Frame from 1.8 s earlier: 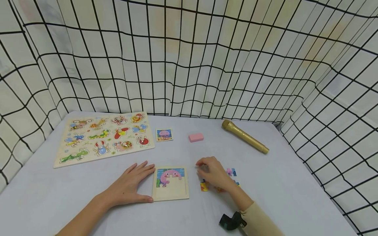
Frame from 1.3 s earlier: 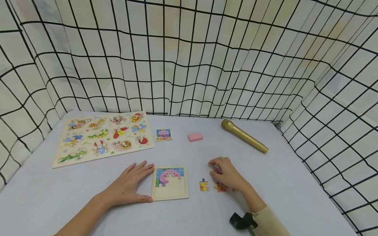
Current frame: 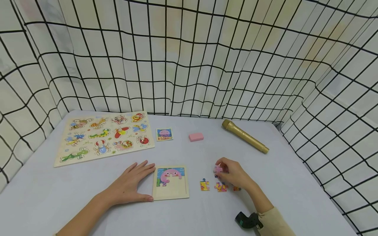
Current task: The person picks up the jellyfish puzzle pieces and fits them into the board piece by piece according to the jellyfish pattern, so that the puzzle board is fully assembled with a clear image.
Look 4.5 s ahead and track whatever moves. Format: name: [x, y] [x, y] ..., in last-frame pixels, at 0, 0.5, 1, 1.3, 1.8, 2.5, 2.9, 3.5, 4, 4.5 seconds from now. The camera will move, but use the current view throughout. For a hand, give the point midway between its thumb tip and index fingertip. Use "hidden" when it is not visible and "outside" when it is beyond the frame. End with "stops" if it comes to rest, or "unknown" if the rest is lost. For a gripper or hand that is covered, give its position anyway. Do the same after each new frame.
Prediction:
pink jellyfish center puzzle piece: [218, 170] [212, 170] [199, 169] [192, 170] [180, 172] [171, 178] stops
right hand: [208, 169] [202, 166] [190, 163] [184, 163] [173, 166] [164, 171] [164, 173] stops

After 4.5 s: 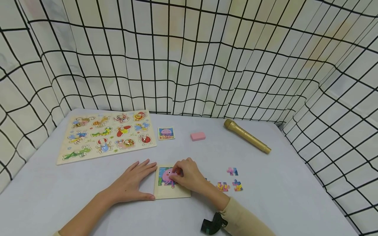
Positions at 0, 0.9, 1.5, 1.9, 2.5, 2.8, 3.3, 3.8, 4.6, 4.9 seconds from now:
pink and blue edge puzzle piece: [233, 171] [233, 171] [233, 171] [233, 171] [233, 171] [231, 171] [225, 171] [213, 171] [194, 173] [185, 175]
right hand: [164, 174] [190, 167] [214, 165] [222, 169] [223, 171] [223, 169] [216, 168] [205, 168] [187, 170] [180, 171]

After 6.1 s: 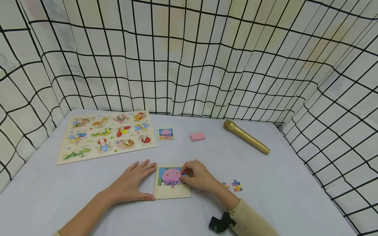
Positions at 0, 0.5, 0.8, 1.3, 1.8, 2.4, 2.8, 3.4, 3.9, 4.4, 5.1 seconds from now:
yellow corner puzzle piece: hidden hidden hidden hidden hidden [206, 185] [206, 185] [204, 184] [193, 179] [182, 180] [166, 186]
right hand: [174, 176] [173, 177] [172, 177] [175, 178] [188, 178] [197, 182] [198, 183] [198, 177] [188, 173] [175, 173] [159, 178]

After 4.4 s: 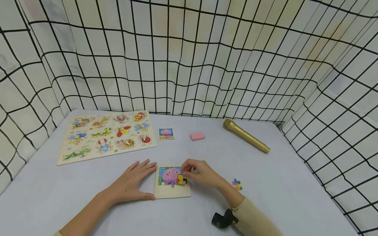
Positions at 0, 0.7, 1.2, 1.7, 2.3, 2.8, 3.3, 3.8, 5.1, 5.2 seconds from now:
yellow corner puzzle piece: [182, 179] [166, 185] [162, 189] stops
right hand: [175, 173] [160, 178] [156, 181] [156, 182] stops

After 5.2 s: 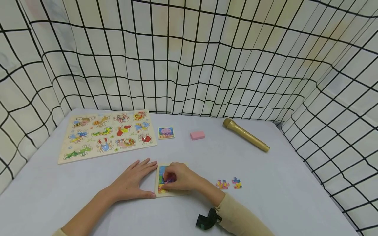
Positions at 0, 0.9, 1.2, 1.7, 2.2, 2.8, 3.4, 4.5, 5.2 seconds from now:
pink and yellow edge puzzle piece: [222, 184] [222, 184] [222, 184] [222, 184] [222, 184] [223, 184] [221, 178] [197, 173] [183, 178]
right hand: [157, 184] [183, 176] [194, 174] [209, 176] [214, 182] [215, 183] [213, 175] [190, 170] [176, 174]

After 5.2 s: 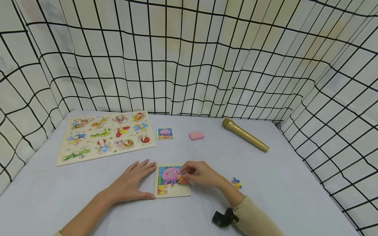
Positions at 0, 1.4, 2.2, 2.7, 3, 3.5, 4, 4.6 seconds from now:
pink and yellow edge puzzle piece: [182, 179] [171, 188] stops
right hand: [175, 174] [164, 183] [164, 186] [163, 186] [164, 186] [169, 185] [185, 177] [207, 173]

